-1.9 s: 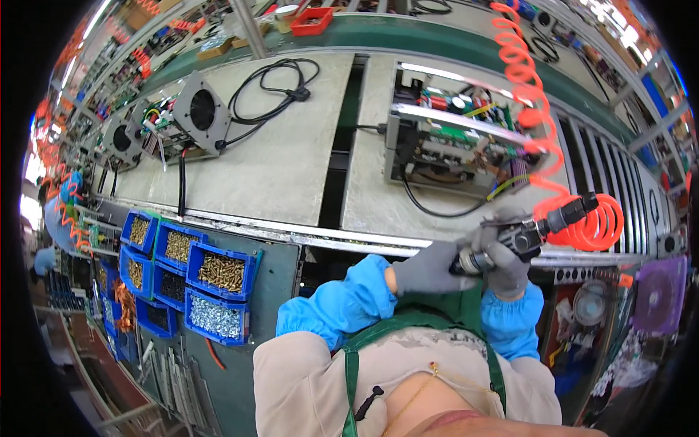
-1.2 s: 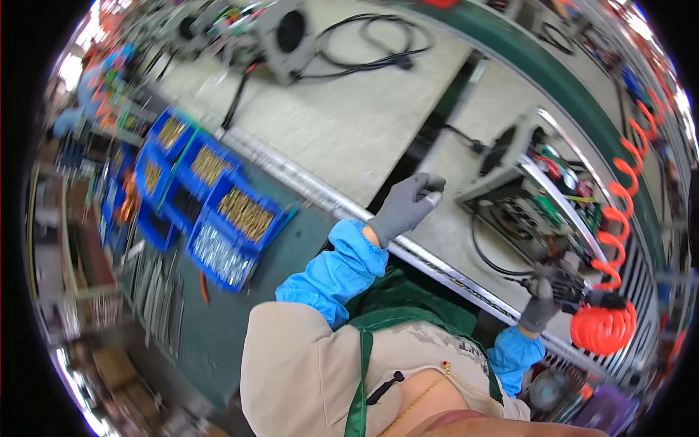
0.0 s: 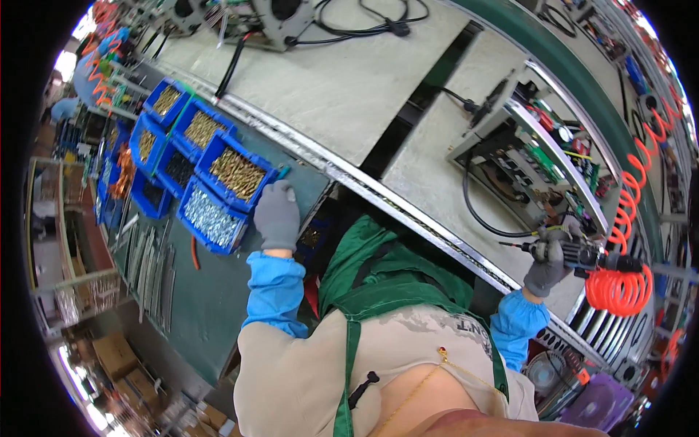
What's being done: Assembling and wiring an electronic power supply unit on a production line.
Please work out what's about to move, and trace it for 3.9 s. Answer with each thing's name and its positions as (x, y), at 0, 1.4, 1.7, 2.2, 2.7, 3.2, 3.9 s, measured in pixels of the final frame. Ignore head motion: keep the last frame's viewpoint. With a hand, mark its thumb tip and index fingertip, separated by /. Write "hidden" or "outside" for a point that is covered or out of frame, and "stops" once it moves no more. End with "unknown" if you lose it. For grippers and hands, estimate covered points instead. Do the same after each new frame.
pneumatic screwdriver with orange coiled hose: (577, 256) (609, 255) (645, 242) (658, 171) (652, 112) (650, 105) (606, 40)
left hand: (291, 191)/(288, 187) (468, 199)/(501, 170) (510, 163)/(483, 85) (520, 148)/(505, 92) (522, 150)/(507, 91) (522, 145)/(509, 91) (526, 150)/(513, 94)
right hand: (554, 241)/(573, 223) (623, 262)/(644, 210) (670, 268)/(690, 220) (679, 172)/(663, 136) unknown

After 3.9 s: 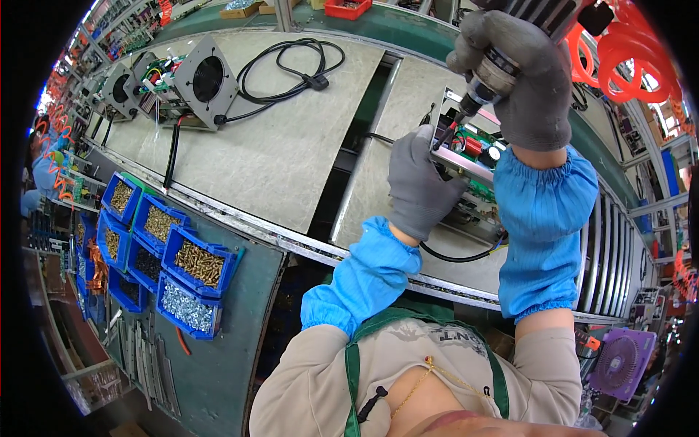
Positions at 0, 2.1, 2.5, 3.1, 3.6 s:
pneumatic screwdriver with orange coiled hose: (511, 49) (618, 261) (623, 273) (627, 287) (630, 288)
left hand: (460, 174)/(432, 127) (152, 252)/(148, 251) (255, 264)/(253, 258) stops

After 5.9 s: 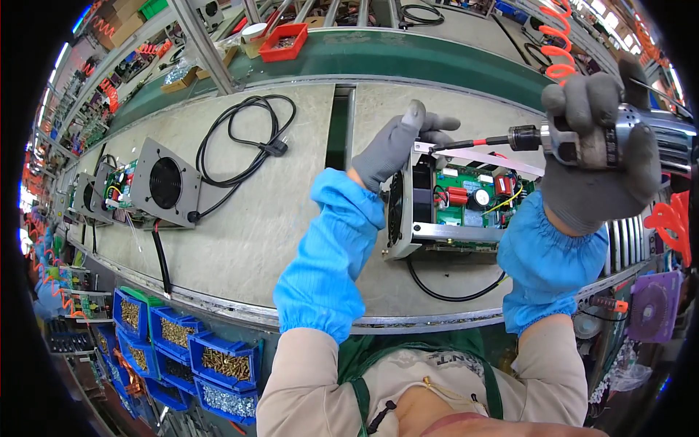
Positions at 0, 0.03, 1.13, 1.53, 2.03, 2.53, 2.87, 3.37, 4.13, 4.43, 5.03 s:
pneumatic screwdriver with orange coiled hose: (606, 140) (598, 135) (576, 103) (552, 88) (506, 54) (475, 48) (470, 58) (468, 107) (636, 266) (650, 295) (604, 310)
left hand: (419, 101)/(450, 126) (417, 101)/(444, 124) (404, 110)/(436, 129) (430, 104)/(456, 140) (435, 108)/(456, 147) (440, 112)/(460, 149) (435, 113)/(459, 145) (370, 254)/(390, 258) (441, 272)/(443, 270) (439, 274)/(444, 264) (496, 296)/(500, 273)
right hand: (645, 142)/(611, 41) (636, 135)/(602, 37) (606, 87)/(565, 9) (572, 74)/(539, 13) (518, 25)/(485, 23) (474, 2)/(447, 21) (465, 10)/(437, 23) outside/(464, 15) unknown

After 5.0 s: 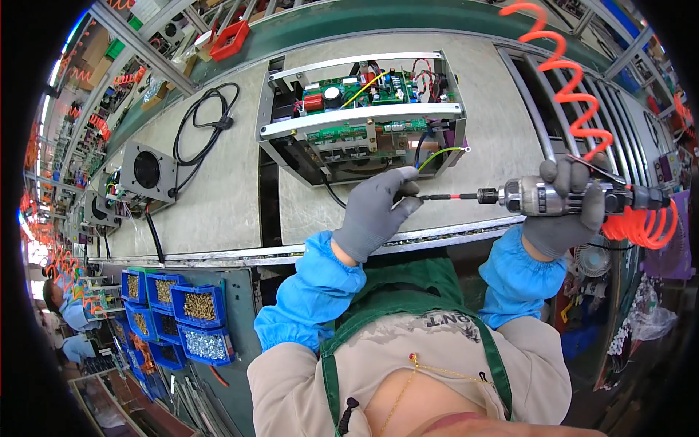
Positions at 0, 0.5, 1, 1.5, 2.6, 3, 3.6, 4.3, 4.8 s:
pneumatic screwdriver with orange coiled hose: (559, 198) (567, 201) (587, 154) (601, 135) (563, 19) outside outside outside outside
left hand: (415, 203)/(410, 175) (424, 206)/(411, 176) (407, 137)/(408, 94) (372, 68)/(386, 64) (423, 58)/(423, 55) (424, 58)/(423, 56) (423, 68)/(437, 54) stops
right hand: (587, 182)/(588, 143) (606, 199)/(611, 144) (626, 177)/(630, 112) (647, 163)/(647, 102) (549, 1)/outside outside outside outside outside

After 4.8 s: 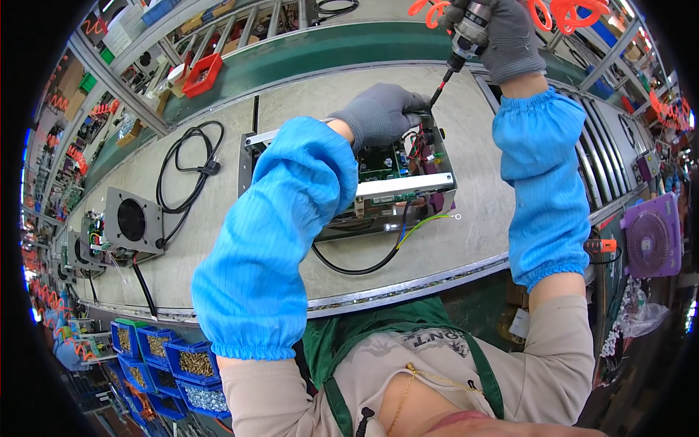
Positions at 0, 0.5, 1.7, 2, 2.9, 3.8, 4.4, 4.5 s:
pneumatic screwdriver with orange coiled hose: (475, 24) (462, 21) hidden hidden (576, 277) (598, 253) (569, 198) (555, 178)
black cable with yellow-green ground wire: (371, 269) (371, 269) (371, 269) (371, 269) (371, 269) (357, 263) (365, 251) (366, 249)
left hand: (416, 119)/(423, 103) (419, 118)/(426, 107) (238, 336)/(235, 331) (234, 335)/(231, 332) (413, 267)/(420, 253) (409, 209)/(408, 213) (422, 194)/(419, 193) (424, 193)/(419, 190)

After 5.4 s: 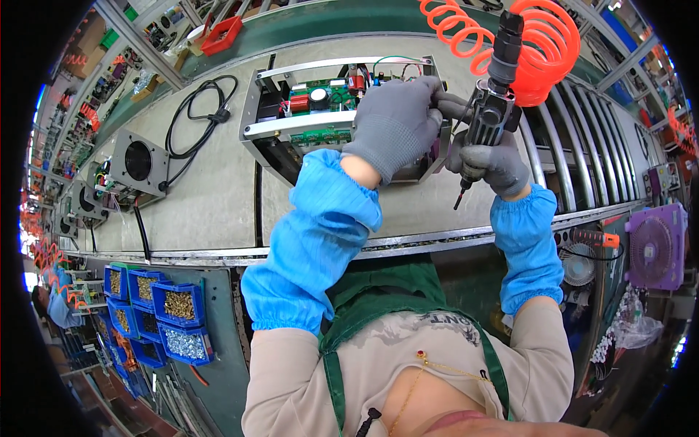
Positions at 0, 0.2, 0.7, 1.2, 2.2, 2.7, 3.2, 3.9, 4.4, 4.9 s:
pneumatic screwdriver with orange coiled hose: (488, 120) (519, 116) (630, 147) (588, 87) (511, 27) (560, 55) (520, 243) (515, 250) hidden hidden
black cable with yellow-green ground wire: (410, 169) (401, 158) (382, 158) (388, 159) (400, 152) (397, 152) (366, 167) stops
left hand: (431, 114)/(431, 88) (439, 105)/(436, 93) (431, 91)/(440, 84) (429, 112)/(441, 102) (438, 106)/(445, 95) (437, 98)/(447, 89) (396, 184)/(411, 176) (261, 196)/(250, 179) (259, 169)/(254, 158) (272, 135)/(276, 137)
right hand: (466, 155)/(445, 106) (493, 145)/(475, 96) (656, 166)/(650, 75) (605, 79)/(570, 51) outside (571, 43)/(546, 3) (526, 226)/(524, 221) (502, 255)/(505, 256) (461, 152)/(456, 110) (474, 153)/(463, 106)

